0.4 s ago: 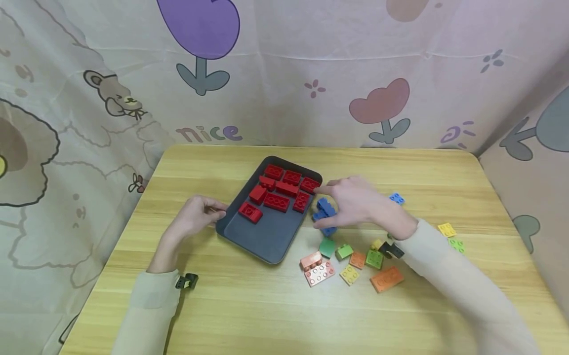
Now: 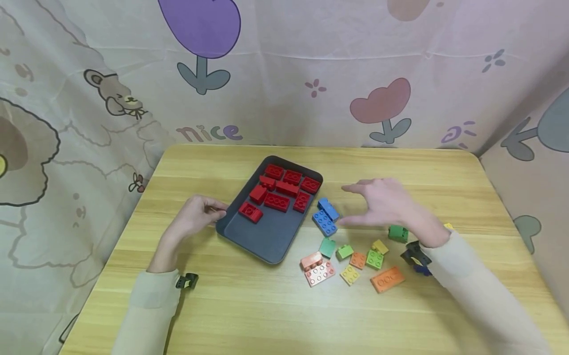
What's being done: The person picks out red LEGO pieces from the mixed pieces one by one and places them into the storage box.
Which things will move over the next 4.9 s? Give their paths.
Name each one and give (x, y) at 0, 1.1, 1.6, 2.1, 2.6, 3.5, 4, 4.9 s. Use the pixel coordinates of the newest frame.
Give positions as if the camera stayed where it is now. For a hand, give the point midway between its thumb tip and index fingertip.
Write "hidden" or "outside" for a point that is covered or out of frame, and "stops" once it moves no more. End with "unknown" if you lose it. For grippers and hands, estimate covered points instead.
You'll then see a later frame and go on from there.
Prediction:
small red LEGO brick: (430, 239) (430, 239) (431, 238) (431, 239) (431, 238) (425, 225) (403, 217) (355, 206)
right hand: (336, 207) (410, 220) (423, 236) (427, 240) (428, 241) (425, 229) (402, 222) (354, 209)

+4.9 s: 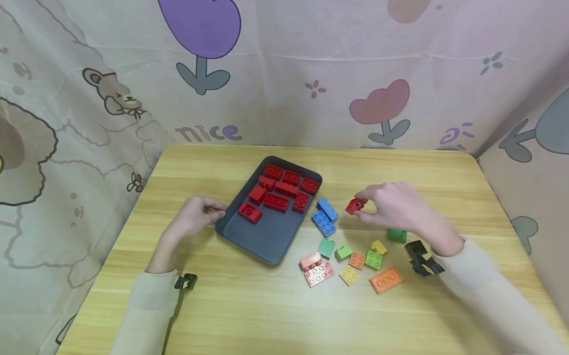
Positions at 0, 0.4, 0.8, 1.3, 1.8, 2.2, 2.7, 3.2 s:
small red LEGO brick: (355, 206) (340, 204) (324, 206) (303, 208) (293, 213) (291, 218) stops
right hand: (354, 209) (336, 209) (318, 211) (298, 214) (288, 219) (286, 223) stops

